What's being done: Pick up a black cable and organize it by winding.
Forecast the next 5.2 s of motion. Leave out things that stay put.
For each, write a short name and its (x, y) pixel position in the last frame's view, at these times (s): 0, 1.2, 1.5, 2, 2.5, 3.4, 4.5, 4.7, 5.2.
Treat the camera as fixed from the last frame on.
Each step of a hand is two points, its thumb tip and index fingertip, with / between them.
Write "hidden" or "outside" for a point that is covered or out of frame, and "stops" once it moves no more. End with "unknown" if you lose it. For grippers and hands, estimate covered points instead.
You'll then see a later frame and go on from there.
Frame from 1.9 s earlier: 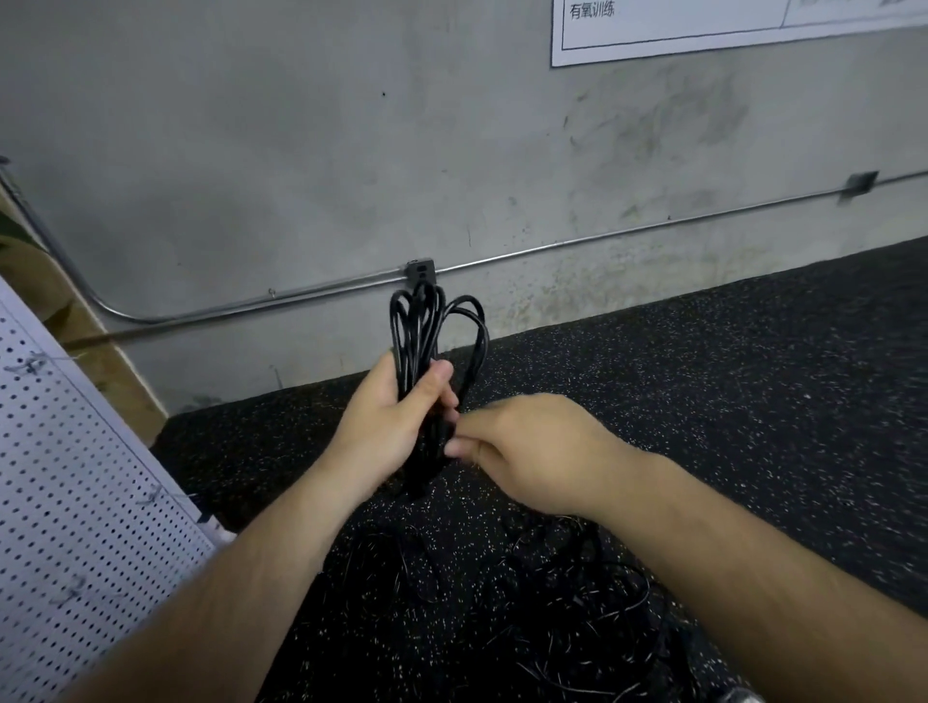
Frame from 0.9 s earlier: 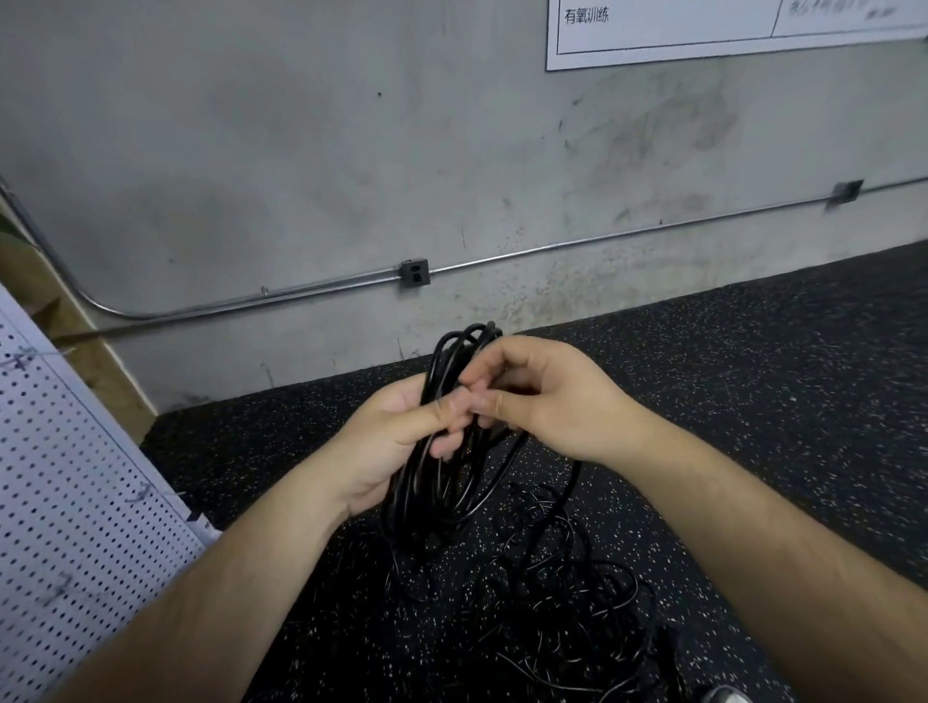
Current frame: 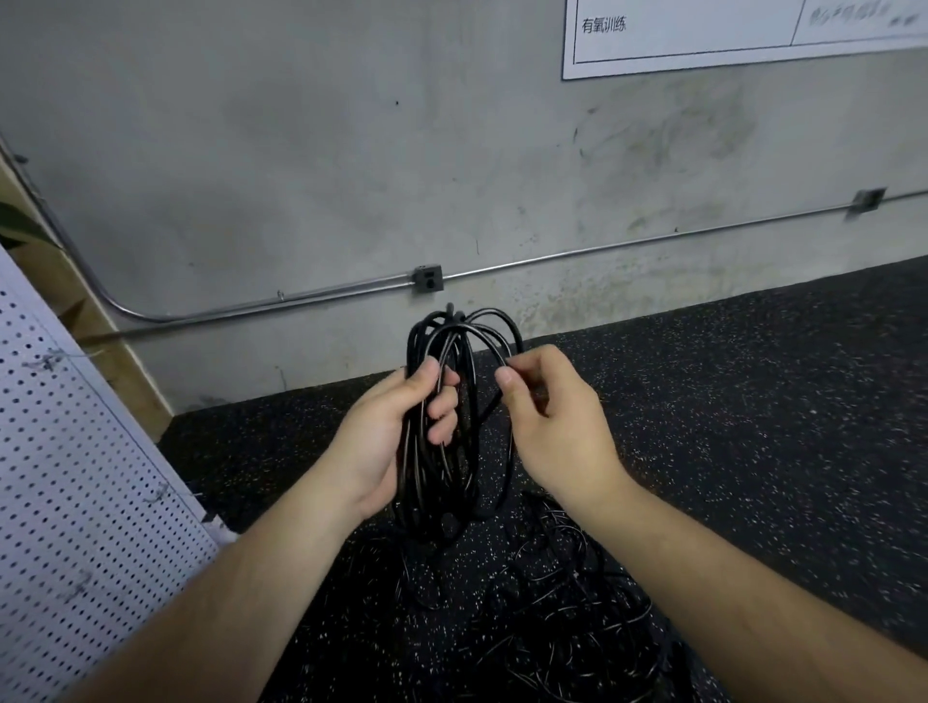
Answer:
black cable: (450, 420) (442, 381) (459, 417) (399, 389) (448, 424) (374, 381) (438, 407) (476, 434) (476, 443)
left hand: (438, 362)/(456, 383) (461, 382)/(467, 381) (465, 380)/(475, 384) (390, 338)/(396, 350) (453, 377)/(463, 382) (373, 333)/(376, 344) (435, 363)/(438, 371) (476, 376)/(479, 390) (472, 364)/(462, 390)
right hand: (501, 370)/(510, 373) (438, 437)/(480, 416) (471, 405)/(500, 382) (537, 398)/(520, 409) (499, 355)/(503, 352) (489, 468)/(496, 468) (561, 349)/(553, 385) (553, 331)/(553, 366) (473, 407)/(462, 407)

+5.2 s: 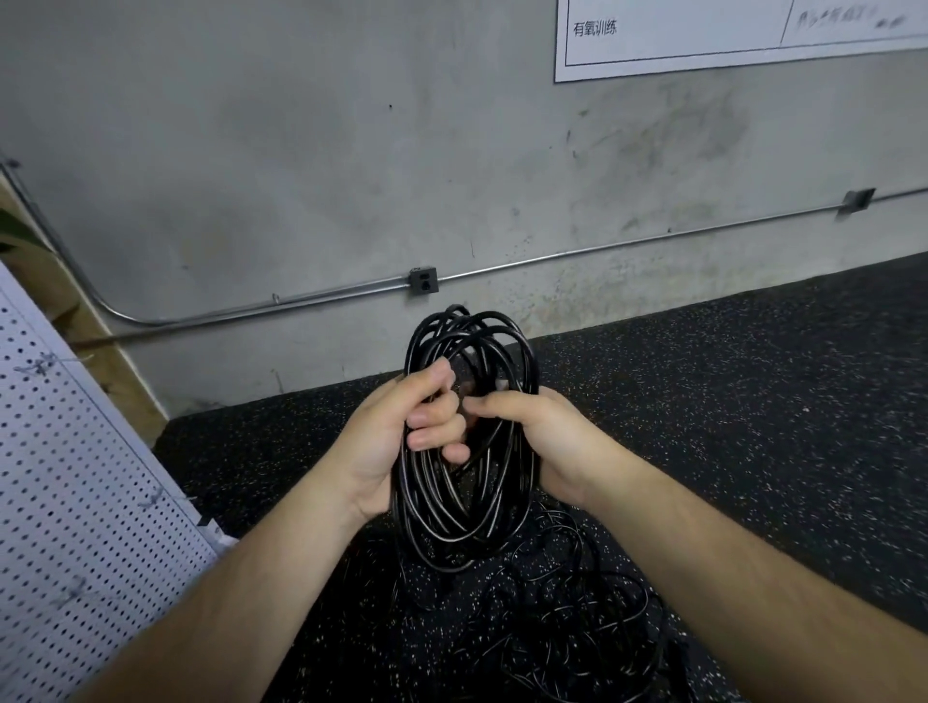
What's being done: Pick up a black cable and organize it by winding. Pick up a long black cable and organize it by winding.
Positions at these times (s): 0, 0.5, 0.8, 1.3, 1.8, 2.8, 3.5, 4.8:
black cable: (467, 442) (447, 437) (454, 431) (498, 392) (425, 430) (370, 599) (447, 670) (412, 668)
left hand: (461, 364)/(452, 389) (419, 363)/(425, 346) (437, 370)/(453, 343) (475, 344)/(489, 377) (418, 397)/(424, 397) (368, 626)/(358, 610) (441, 689)/(434, 679) (550, 686)/(555, 647)
right hand: (464, 407)/(453, 407) (474, 327)/(450, 368) (469, 344)/(465, 372) (545, 309)/(518, 349) (438, 366)/(438, 382) (382, 588)/(390, 609) (464, 654)/(472, 665) (572, 680)/(577, 660)

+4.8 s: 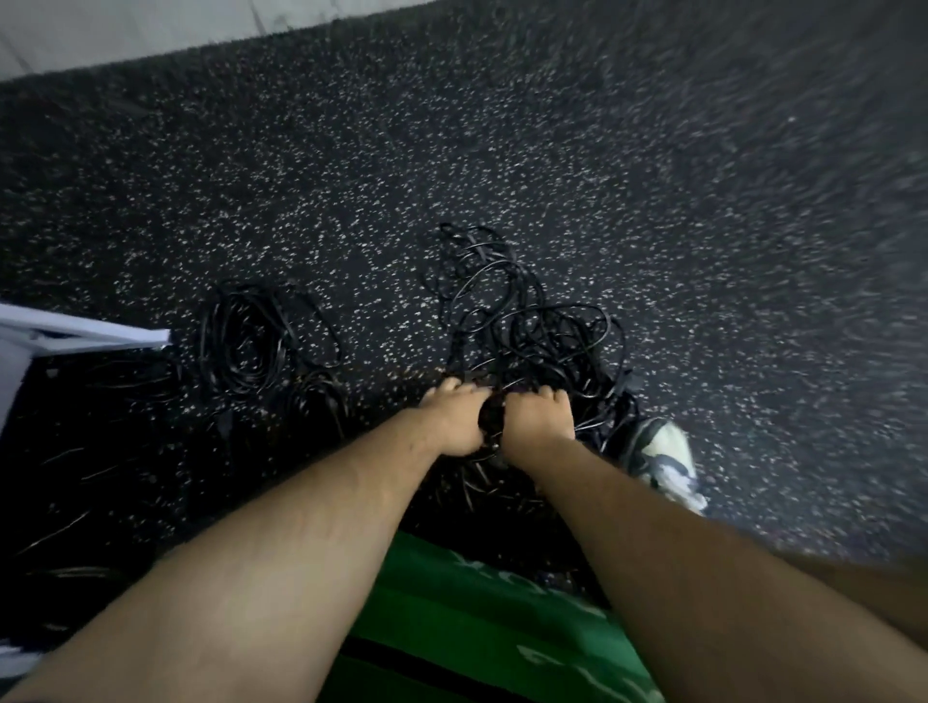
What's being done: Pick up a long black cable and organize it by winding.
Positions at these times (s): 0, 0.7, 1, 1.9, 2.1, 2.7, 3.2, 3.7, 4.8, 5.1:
long black cable: (522, 377) outside hidden hidden hidden outside outside hidden outside hidden
left hand: (481, 428)/(487, 389) outside unknown

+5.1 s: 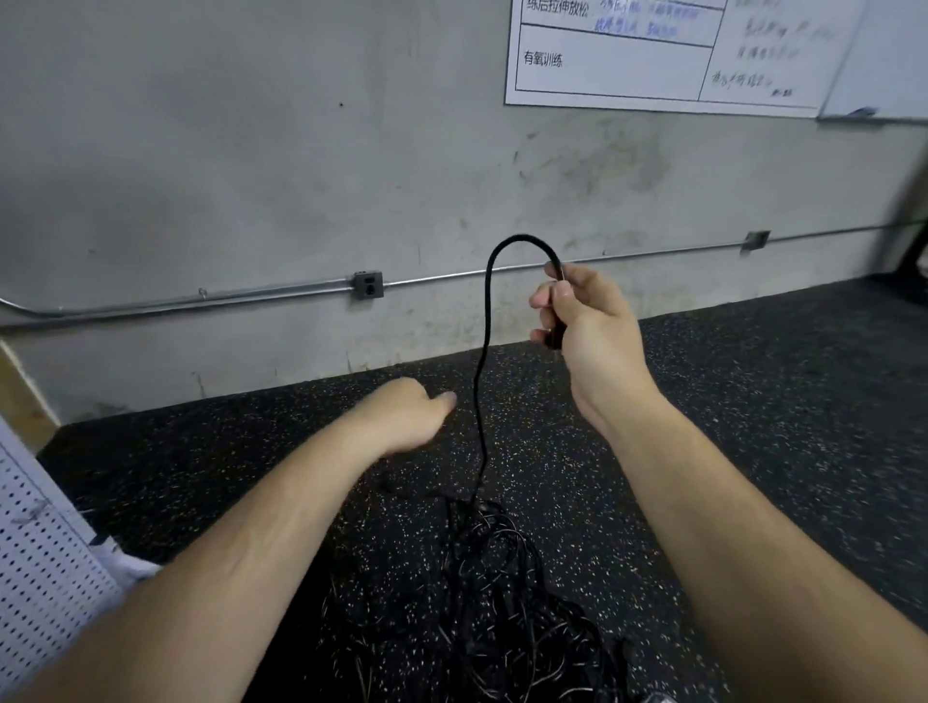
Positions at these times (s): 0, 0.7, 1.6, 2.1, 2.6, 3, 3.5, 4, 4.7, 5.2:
long black cable: (486, 341) (439, 353) (452, 428) (425, 408) (416, 431) (418, 411) (423, 450) (381, 392) (298, 343) (415, 421)
left hand: (458, 392)/(433, 422) (406, 323)/(456, 342) (456, 370)/(463, 349) (443, 355)/(440, 324) (439, 391)/(424, 406) (411, 375)/(410, 400) (412, 386)/(420, 416) (352, 293)/(352, 329) (264, 260)/(299, 286) (421, 336)/(437, 366)
right hand: (562, 286)/(546, 271) (522, 381)/(504, 381) (466, 391)/(469, 384) (420, 415)/(437, 354) (444, 410)/(432, 406) (462, 380)/(467, 396) (431, 373)/(423, 392) (440, 399)/(442, 425) (400, 489)/(415, 497) (394, 372)/(440, 362)

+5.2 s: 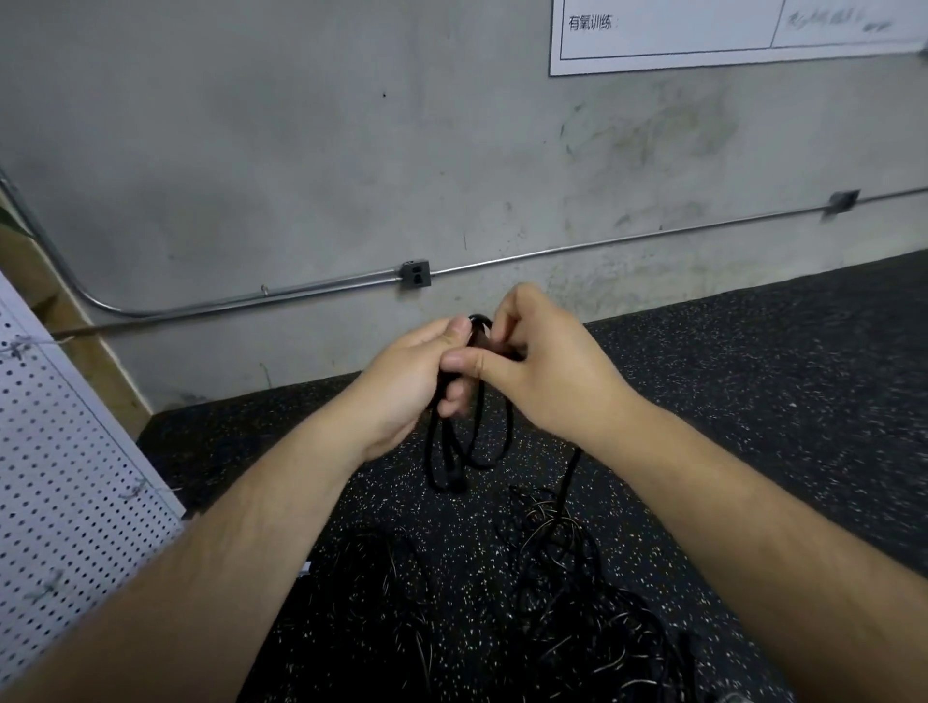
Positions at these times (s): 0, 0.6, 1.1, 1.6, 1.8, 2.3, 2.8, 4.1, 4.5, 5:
long black cable: (467, 406) (429, 393) (353, 327) (397, 360) (438, 372) (378, 334) (384, 365) (451, 418) (479, 392) (445, 351)
left hand: (470, 320)/(487, 351) (417, 297)/(402, 320) (300, 238)/(312, 257) (401, 280)/(419, 290) (458, 325)/(471, 337) (345, 245)/(371, 268) (400, 313)/(412, 329) (457, 362)/(496, 380) (453, 297)/(459, 321) (398, 252)/(415, 276)
right hand: (444, 357)/(490, 346) (494, 368)/(499, 380) (510, 381)/(504, 395) (470, 428)/(440, 421) (451, 407)/(460, 421) (492, 420)/(504, 448) (522, 355)/(508, 363) (505, 349)/(508, 382) (516, 361)/(518, 391) (538, 452)/(530, 446)

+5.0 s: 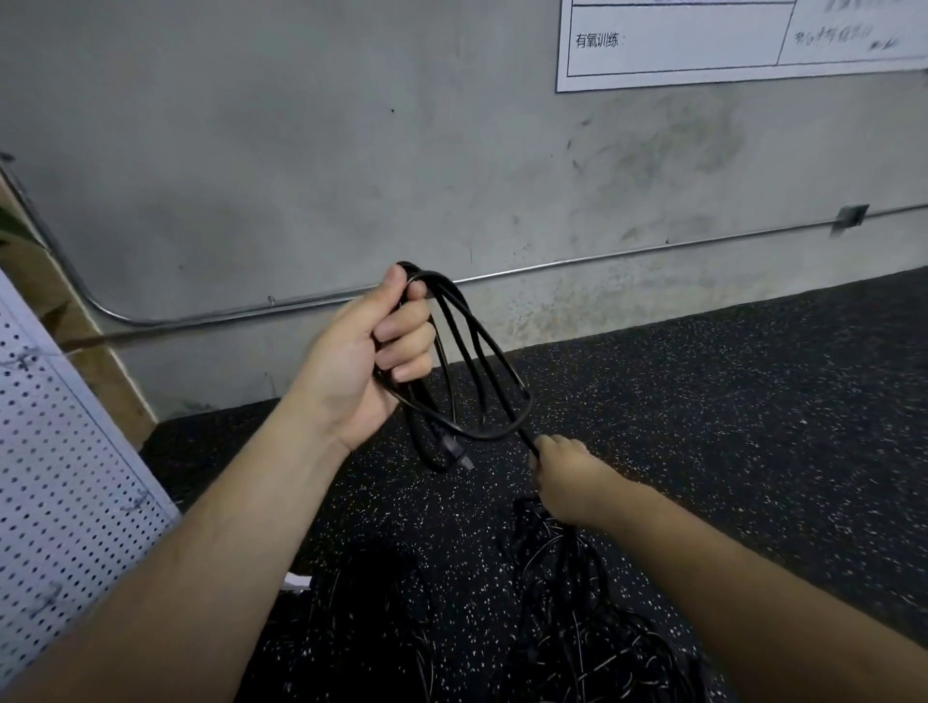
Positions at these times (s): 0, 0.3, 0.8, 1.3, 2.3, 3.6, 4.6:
long black cable: (450, 370) (434, 362) (456, 368) (499, 405) (399, 338) (416, 387) (494, 427)
left hand: (403, 271)/(420, 297) (388, 282)/(406, 300) (435, 333)/(443, 345) (523, 381)/(532, 386) (385, 294)/(398, 308) (403, 323)/(406, 352) (501, 375)/(487, 369)
right hand: (543, 472)/(535, 465) (544, 467)/(543, 470) (534, 416)/(541, 423) (520, 385)/(501, 374) (587, 534)/(583, 526) (599, 352)/(575, 362) (494, 381)/(501, 378)

